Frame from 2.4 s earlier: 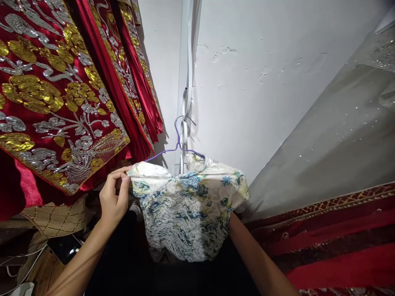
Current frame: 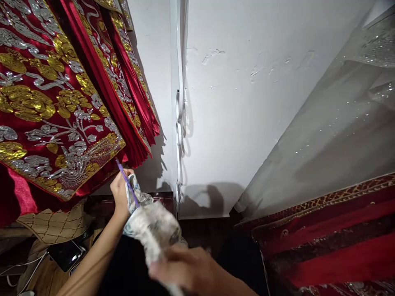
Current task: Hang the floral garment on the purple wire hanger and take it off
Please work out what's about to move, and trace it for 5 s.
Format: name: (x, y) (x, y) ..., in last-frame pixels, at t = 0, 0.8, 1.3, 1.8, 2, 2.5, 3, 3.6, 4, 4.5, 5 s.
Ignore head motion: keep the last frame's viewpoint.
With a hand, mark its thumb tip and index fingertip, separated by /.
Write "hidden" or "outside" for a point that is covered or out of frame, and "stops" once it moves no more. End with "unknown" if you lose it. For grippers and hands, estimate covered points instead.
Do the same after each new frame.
white and blue floral garment: (154, 229) (173, 241) (170, 197) (169, 204) (167, 203) (164, 205) (162, 204) (189, 196) (180, 202) (182, 207) (174, 205)
purple wire hanger: (133, 194) (185, 207) (183, 144) (180, 154) (183, 152) stops
left hand: (129, 170)/(133, 179) (146, 177)/(176, 182) (137, 198)/(143, 192) (157, 225)/(154, 217) (162, 228)/(159, 218) (171, 235)/(165, 220) (163, 230)/(158, 224) (183, 230)/(184, 236) (198, 237)/(196, 246) (185, 176)/(189, 174) (122, 197)/(124, 200)
right hand: outside/(159, 263) (219, 189)/(216, 197) (220, 165)/(216, 162) (235, 182)/(229, 184) (222, 208)/(222, 207) (183, 211)/(182, 220) (185, 218)/(188, 231) (181, 224)/(179, 242) (199, 169)/(198, 180) (194, 177)/(191, 191) (187, 215)/(190, 232)

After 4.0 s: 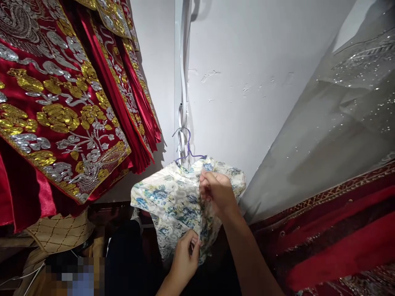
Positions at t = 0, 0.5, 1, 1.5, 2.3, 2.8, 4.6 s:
white and blue floral garment: (184, 206) (189, 208) (178, 209) (202, 218) (189, 230) (173, 225) (189, 208)
left hand: (201, 241)/(199, 250) (190, 181)/(194, 179) (129, 202)/(130, 206) (173, 214)/(176, 213) (174, 249)/(173, 255) (129, 230)/(137, 230) (154, 164)/(155, 172)
right hand: (201, 174)/(201, 184) (198, 181)/(196, 194) (191, 218)/(194, 234) (225, 224)/(224, 228) (202, 189)/(198, 182) (197, 188)/(201, 195) (235, 171)/(225, 175)

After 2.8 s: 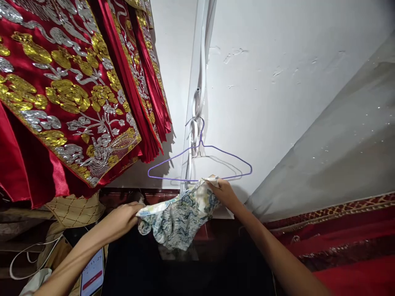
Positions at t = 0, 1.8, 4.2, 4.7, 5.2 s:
white and blue floral garment: (180, 216) (199, 202) (173, 196) (175, 199) (184, 191)
purple wire hanger: (201, 158) (200, 150) (191, 154) stops
left hand: (137, 216)/(145, 217) (164, 154)/(165, 163) (164, 210)/(164, 208) (154, 209)/(148, 208) (187, 235)/(190, 227)
right hand: (207, 183)/(210, 190) (253, 168)/(240, 171) (190, 201)/(185, 209) (187, 223)/(190, 236) (187, 224)/(187, 241)

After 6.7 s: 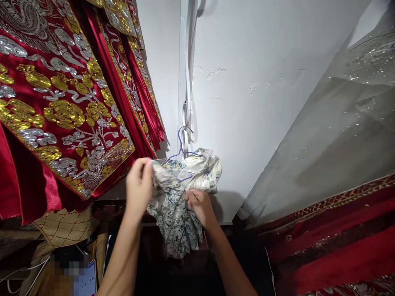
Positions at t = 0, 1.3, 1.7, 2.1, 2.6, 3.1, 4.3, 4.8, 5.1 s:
white and blue floral garment: (180, 197) (191, 227) (179, 247) (170, 220) (179, 223) (183, 232) (191, 212) (169, 254) (149, 256)
purple wire hanger: (182, 155) (182, 155) (182, 155) (182, 155) (182, 155) (188, 169) (185, 158) (139, 221) (148, 198)
left hand: (151, 165)/(153, 166) (222, 262)/(225, 261) (168, 217)/(179, 225) (143, 224)/(142, 226) (138, 207)/(140, 208) (144, 177)/(150, 170) (157, 171)/(160, 174) (148, 164)/(164, 176) (181, 180)/(183, 173)

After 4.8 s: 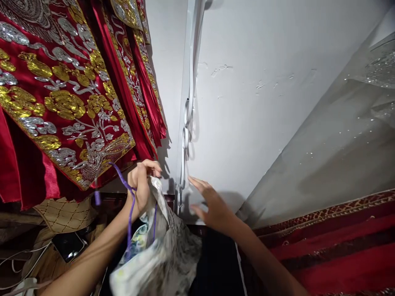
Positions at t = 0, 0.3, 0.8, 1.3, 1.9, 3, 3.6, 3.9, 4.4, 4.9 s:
white and blue floral garment: (159, 251) (140, 250) (170, 201) (166, 207) (176, 200) (178, 199) (178, 196) (173, 200) (178, 202) (181, 202)
purple wire hanger: (132, 215) (142, 195) (180, 155) (183, 159) stops
left hand: (145, 160)/(161, 173) (178, 178)/(180, 171) (150, 192)/(150, 187) (158, 215)/(157, 204) (172, 235)/(168, 225) (176, 236)/(177, 239) (178, 236)/(180, 242) (175, 227)/(174, 234) (181, 179)/(183, 181) (126, 194)/(127, 195)
right hand: (193, 208)/(189, 183) (186, 207)/(187, 181) (209, 186)/(217, 160) (181, 214)/(178, 224) (178, 225)/(178, 243) (174, 229)/(177, 237) (186, 209)/(181, 216) (195, 171)/(189, 174) (185, 179)/(182, 188) (175, 226)/(174, 236)

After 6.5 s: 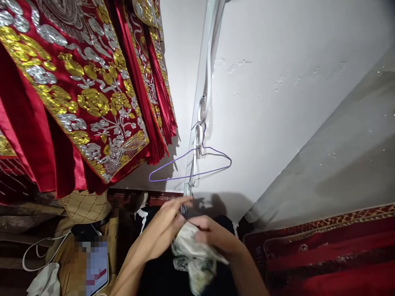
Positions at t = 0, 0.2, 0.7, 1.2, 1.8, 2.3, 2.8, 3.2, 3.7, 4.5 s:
white and blue floral garment: (196, 253) (196, 231) (175, 218) (185, 223) (182, 219) (174, 221) (180, 215) (184, 222) (188, 218) (207, 214)
purple wire hanger: (197, 160) (197, 160) (197, 160) (197, 160) (197, 160) (197, 160) (206, 165) (210, 167) (214, 166) (210, 160)
left hand: (188, 222)/(196, 211) (179, 238)/(174, 246) (151, 208)/(144, 214) (143, 200)/(139, 206) (146, 182)/(144, 181) (141, 196)/(150, 182) (155, 184)/(157, 173) (153, 183)/(161, 175) (173, 168)/(174, 153) (184, 170)/(178, 163)
right hand: (196, 229)/(194, 233) (213, 200)/(209, 197) (206, 189)/(207, 191) (213, 204)/(216, 203) (213, 207)/(209, 194) (205, 206)/(201, 187) (212, 204)/(206, 190) (219, 215)/(209, 197) (214, 213)/(203, 199) (255, 190)/(272, 168)

